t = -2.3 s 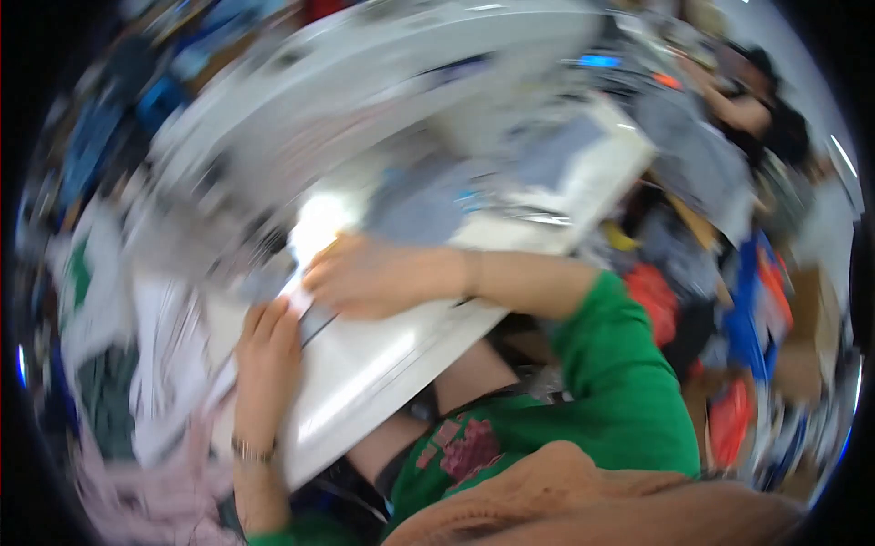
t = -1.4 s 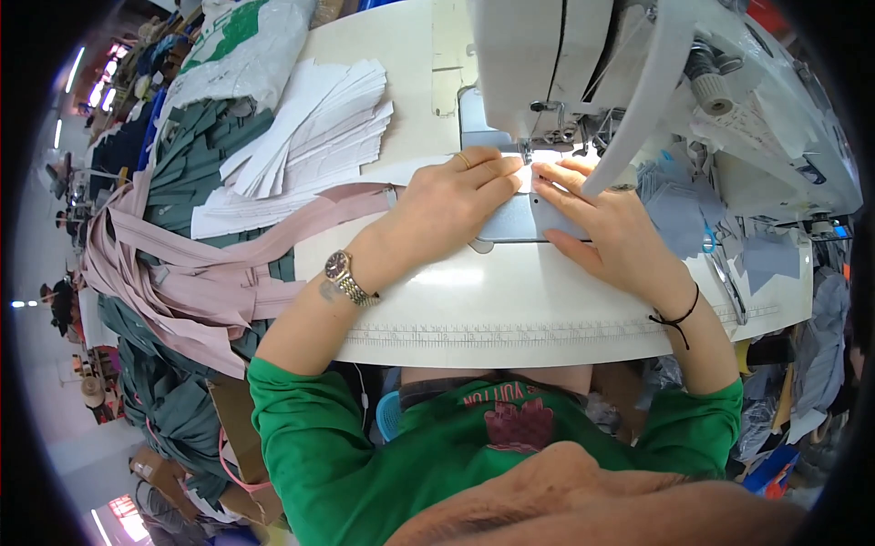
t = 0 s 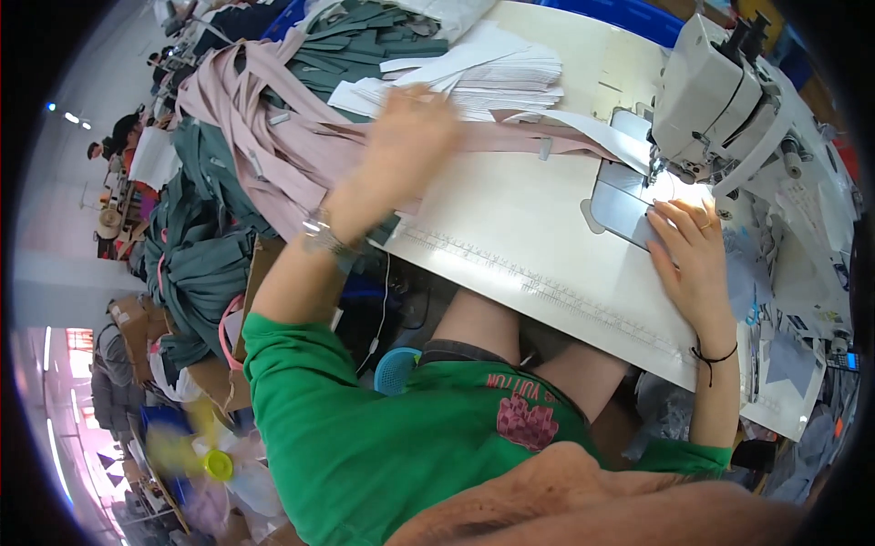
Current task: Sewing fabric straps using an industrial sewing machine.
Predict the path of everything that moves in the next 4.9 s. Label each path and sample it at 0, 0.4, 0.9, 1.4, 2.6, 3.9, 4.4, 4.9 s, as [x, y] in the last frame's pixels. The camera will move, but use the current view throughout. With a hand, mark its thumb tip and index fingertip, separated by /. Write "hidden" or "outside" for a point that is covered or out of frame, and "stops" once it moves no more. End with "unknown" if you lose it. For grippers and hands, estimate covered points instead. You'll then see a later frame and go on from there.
long pink zipper: [472, 138] [488, 319] [463, 73] [467, 261] [388, 167] [404, 153] [404, 153] [381, 166]
left hand: [444, 132]/[450, 113] [661, 300]/[647, 284] [467, 10]/[489, 23] [596, 228]/[605, 222] [585, 230]/[586, 217] [599, 225]/[621, 212] [597, 214]/[629, 201] [607, 213]/[622, 197]
right hand: [653, 245]/[655, 214] [521, 322]/[518, 268] [524, 191]/[508, 150] [594, 337]/[571, 296] [612, 266]/[618, 222] [628, 259]/[634, 232] [627, 262]/[633, 230] [650, 250]/[648, 220]

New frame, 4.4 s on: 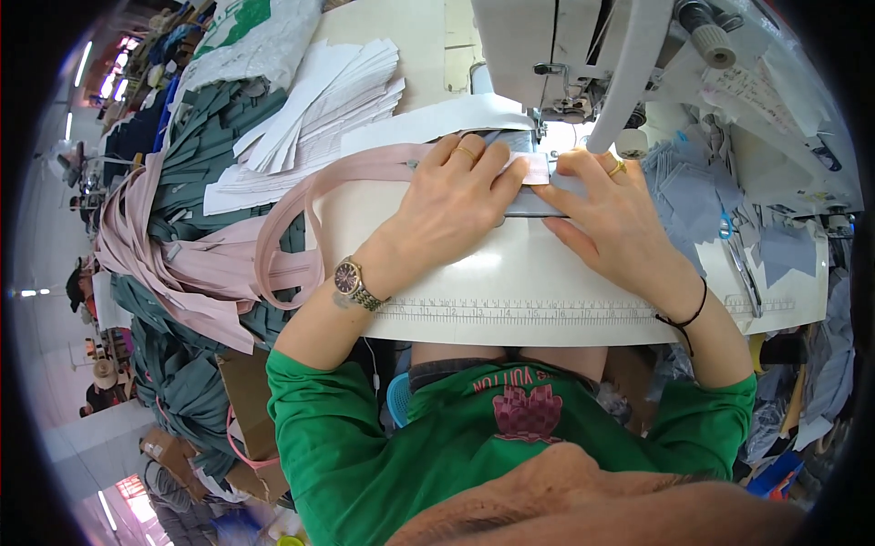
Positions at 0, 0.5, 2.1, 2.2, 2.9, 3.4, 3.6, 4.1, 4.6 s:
long pink zipper: [273, 239] [270, 252] [269, 260] [269, 259] [268, 252] [269, 238] stops
narrow grey ribbon: hidden hidden [263, 86] [267, 83] [585, 255] [521, 198] [540, 200] [539, 189] [537, 189]
left hand: [495, 191]/[523, 161] [506, 183]/[516, 159] [256, 83]/[252, 83] [261, 83]/[257, 82] [522, 231]/[523, 218] [478, 195]/[465, 199] [508, 189]/[505, 180] [520, 189]/[517, 182] [518, 188]/[524, 182]
right hand: [552, 226]/[542, 189] [570, 203]/[552, 173] [574, 211]/[554, 185] [576, 209]/[555, 183] [559, 193]/[547, 177] stops

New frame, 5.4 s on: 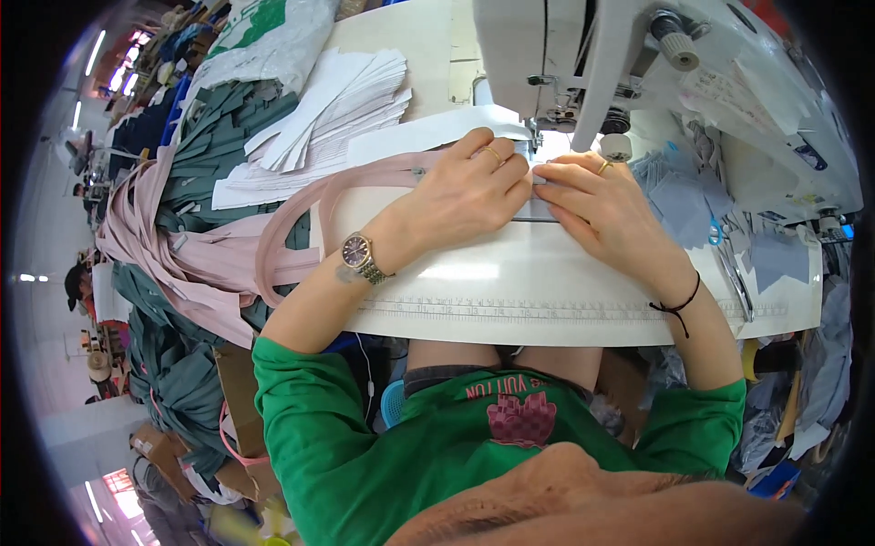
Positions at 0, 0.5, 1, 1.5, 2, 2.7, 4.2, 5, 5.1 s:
blue-grey fabric strip with white backing: [437, 130] [437, 130] [440, 129] [511, 184] [484, 124] [486, 120] [473, 91] [486, 275] [494, 282]
narrow grey ribbon: [482, 197] [452, 196] [455, 189] hidden hidden hidden hidden [414, 232] [422, 241]
left hand: [506, 190]/[521, 174] [427, 157]/[428, 140] [388, 151]/[389, 125] [475, 206]/[505, 183] [496, 196]/[518, 176] [500, 196]/[523, 173] [504, 163]/[520, 142] [498, 322]/[486, 303] [500, 335]/[492, 311]
right hand: [559, 209]/[541, 188] [561, 207]/[546, 184] [558, 206]/[542, 186] [553, 207]/[539, 189] [555, 212]/[547, 197] [557, 212]/[547, 192] [559, 193]/[549, 150] [524, 217]/[505, 191] [520, 220]/[510, 203]

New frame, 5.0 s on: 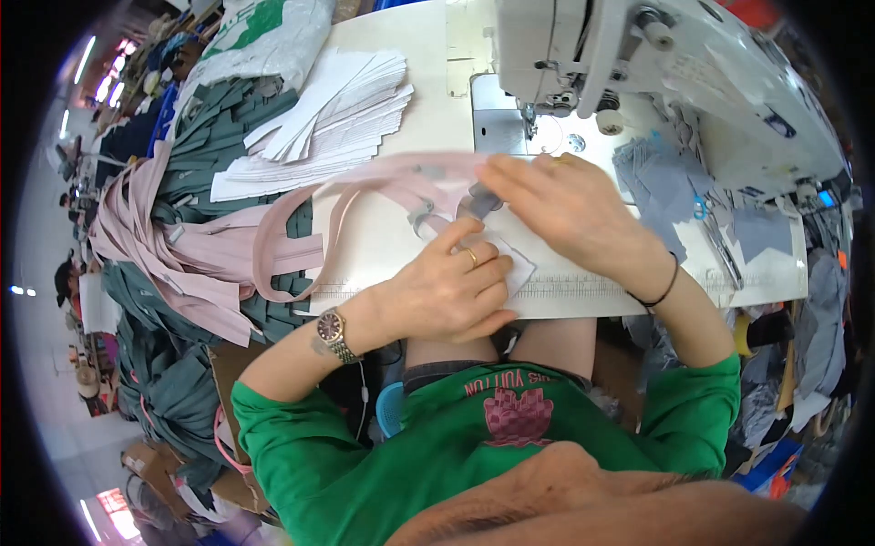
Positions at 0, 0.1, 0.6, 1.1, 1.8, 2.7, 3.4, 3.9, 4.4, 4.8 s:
blue-grey fabric strip with white backing: [499, 246] [506, 252] [517, 227] [521, 191] [527, 176] [518, 140] [512, 136] [511, 134] [511, 130] [500, 106]
narrow grey ribbon: [421, 216] [430, 223] [518, 205] [518, 205] [518, 205] [537, 188] [432, 159] [432, 165] [431, 153] [445, 132]
left hand: [505, 302]/[493, 283] [508, 313]/[500, 289] [486, 206]/[503, 193] [493, 173]/[518, 162] [496, 155]/[517, 144] [533, 193]/[537, 161] [509, 184]/[519, 168] [500, 194]/[527, 169] [509, 174]/[531, 153] [514, 165]/[527, 134]
right hand: [527, 197]/[510, 172] [522, 202]/[512, 186] [569, 208]/[551, 192] [563, 183]/[556, 176] [567, 164]/[552, 151] [544, 196]/[548, 185] [549, 190]/[550, 168] [558, 184]/[555, 167] [556, 166]/[557, 156] [563, 157]/[551, 137]

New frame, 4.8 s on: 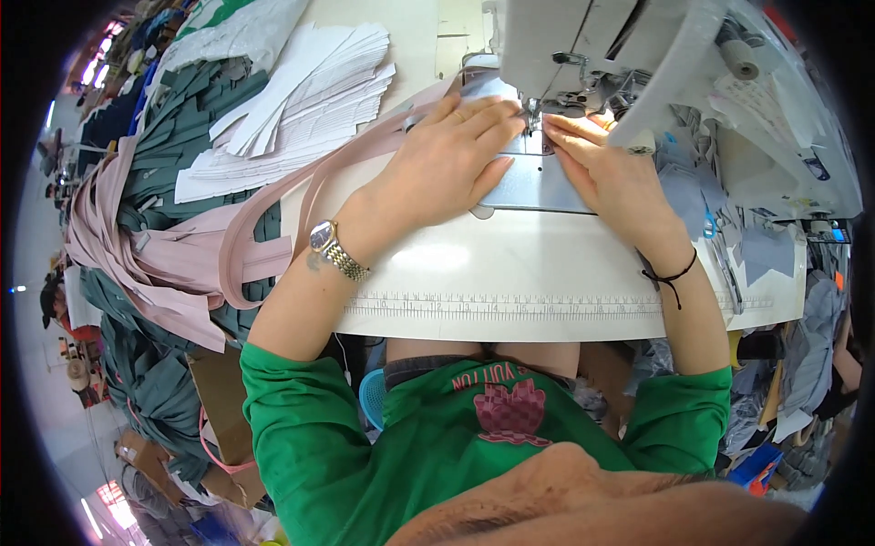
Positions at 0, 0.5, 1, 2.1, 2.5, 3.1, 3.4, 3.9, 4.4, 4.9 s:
long pink zipper: [238, 235] [234, 251] [348, 198] [502, 219] [381, 244] [361, 316] [368, 188] [365, 187] [363, 193] [372, 153]
blue-grey fabric strip with white backing: [492, 90] [480, 79] [462, 84] [504, 300] [504, 320] [514, 236] [506, 242] [508, 195] [506, 145] [502, 176]
narrow grey ribbon: [423, 123] [439, 98] [539, 335] stops
left hand: [505, 160]/[522, 124] [507, 150]/[491, 111] [404, 84]/[400, 77] [484, 145]/[483, 136] [505, 257]/[512, 223] [507, 134]/[502, 114] [495, 170]/[511, 142] [508, 183]/[518, 148] [494, 173]/[517, 154] [489, 155]/[512, 145]
right hand: [562, 152]/[549, 129] [564, 150]/[553, 126] [456, 222]/[443, 205] [527, 339]/[506, 319] [527, 327]/[506, 303] [539, 209]/[515, 174] [532, 236]/[514, 197] [528, 260]/[514, 227] [531, 225]/[515, 189] [627, 129]/[620, 107]

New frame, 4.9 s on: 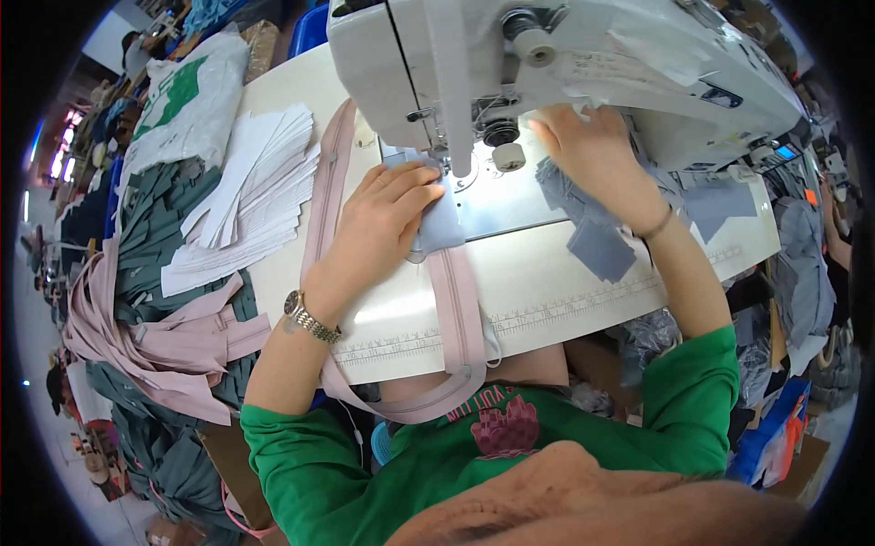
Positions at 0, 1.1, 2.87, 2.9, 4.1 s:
long pink zipper: [321, 225] [323, 261] [322, 260] [322, 261] [342, 374]
blue-grey fabric strip with white backing: [437, 218] [438, 187] [432, 176] [430, 173] [414, 145]
left hand: [422, 202]/[439, 188] [433, 219]/[441, 197] [429, 223]/[447, 192] [431, 222]/[447, 192] [429, 189]/[431, 161]
right hand: [547, 139]/[535, 120] [483, 263]/[462, 242] [483, 254]/[464, 243] [483, 254]/[465, 243] [482, 237]/[455, 206]

